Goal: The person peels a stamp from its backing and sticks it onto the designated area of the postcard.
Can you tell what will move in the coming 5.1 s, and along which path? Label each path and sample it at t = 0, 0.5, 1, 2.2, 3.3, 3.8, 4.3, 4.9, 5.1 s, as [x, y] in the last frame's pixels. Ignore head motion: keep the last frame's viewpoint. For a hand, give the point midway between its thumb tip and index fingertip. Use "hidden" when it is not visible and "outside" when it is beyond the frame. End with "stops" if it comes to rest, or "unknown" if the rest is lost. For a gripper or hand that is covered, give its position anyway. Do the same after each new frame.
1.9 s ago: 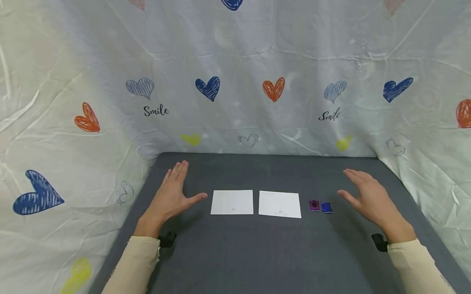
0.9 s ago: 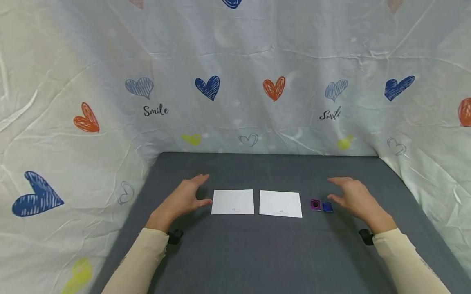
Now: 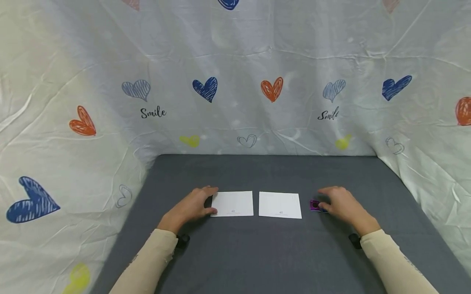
purple postage stamp: [314, 205] [314, 205] [314, 205] [314, 203] [293, 197] [275, 199] [264, 201] [259, 203] [259, 202]
right hand: [302, 196] [297, 200] [297, 201] [299, 197] [278, 192] [261, 193] [249, 195] [244, 197] [244, 196]

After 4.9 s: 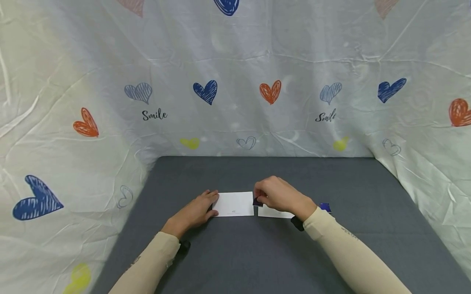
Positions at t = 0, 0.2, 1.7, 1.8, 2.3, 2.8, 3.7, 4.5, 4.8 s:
purple postage stamp: [258, 203] [258, 202] [255, 198] [254, 198] [252, 200] [250, 202] [247, 202] [246, 200] [244, 200]
left hand: [205, 201] [205, 201] [222, 190] [224, 190] [231, 194] [234, 199] [232, 199] [231, 195] [228, 195]
right hand: [243, 197] [243, 197] [241, 194] [240, 194] [238, 196] [235, 198] [237, 199] [235, 200] [233, 200]

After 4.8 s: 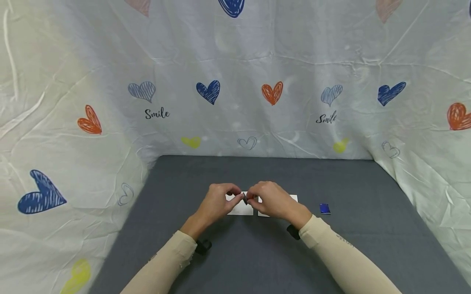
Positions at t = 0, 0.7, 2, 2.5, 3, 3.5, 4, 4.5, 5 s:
small white stamp backing paper: hidden hidden hidden hidden [252, 198] [264, 191] [286, 183] [307, 183] [319, 189]
right hand: [234, 199] [234, 200] [234, 201] [235, 200] [241, 197] [254, 190] [274, 183] [294, 182] [306, 188]

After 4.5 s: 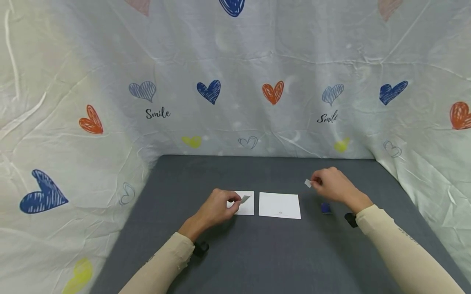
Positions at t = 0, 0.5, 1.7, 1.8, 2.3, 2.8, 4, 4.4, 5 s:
small white stamp backing paper: [308, 183] [320, 189] [332, 197] stops
right hand: [295, 182] [307, 188] [321, 193] [319, 192] [304, 184] [291, 183] [255, 196] [246, 201] [240, 206]

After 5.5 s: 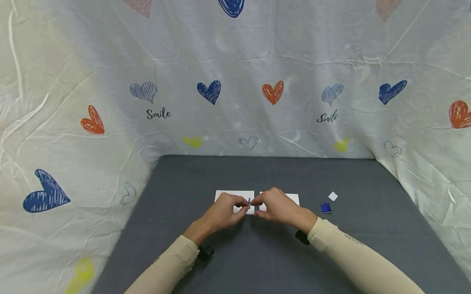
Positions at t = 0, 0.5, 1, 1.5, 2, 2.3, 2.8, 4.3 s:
purple postage stamp: [249, 203] [250, 206] [251, 206] [249, 210] [249, 199] [248, 193] [248, 190] [249, 195]
left hand: [234, 206] [235, 207] [235, 204] [233, 203] [232, 194] [231, 188] stops
right hand: [239, 208] [238, 209] [239, 207] [237, 208] [238, 194] [237, 188] [237, 186] [238, 190]

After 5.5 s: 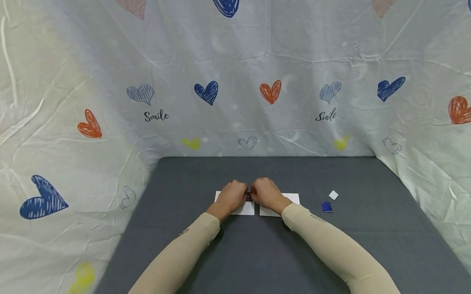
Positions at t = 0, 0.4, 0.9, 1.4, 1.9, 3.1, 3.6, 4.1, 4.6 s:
left hand: [230, 194] [230, 195] [229, 196] [230, 197] [229, 197] [228, 189] [229, 185] [235, 186] [244, 189]
right hand: [238, 193] [238, 193] [237, 195] [238, 196] [238, 196] [242, 186] [254, 183] [266, 183] [279, 185]

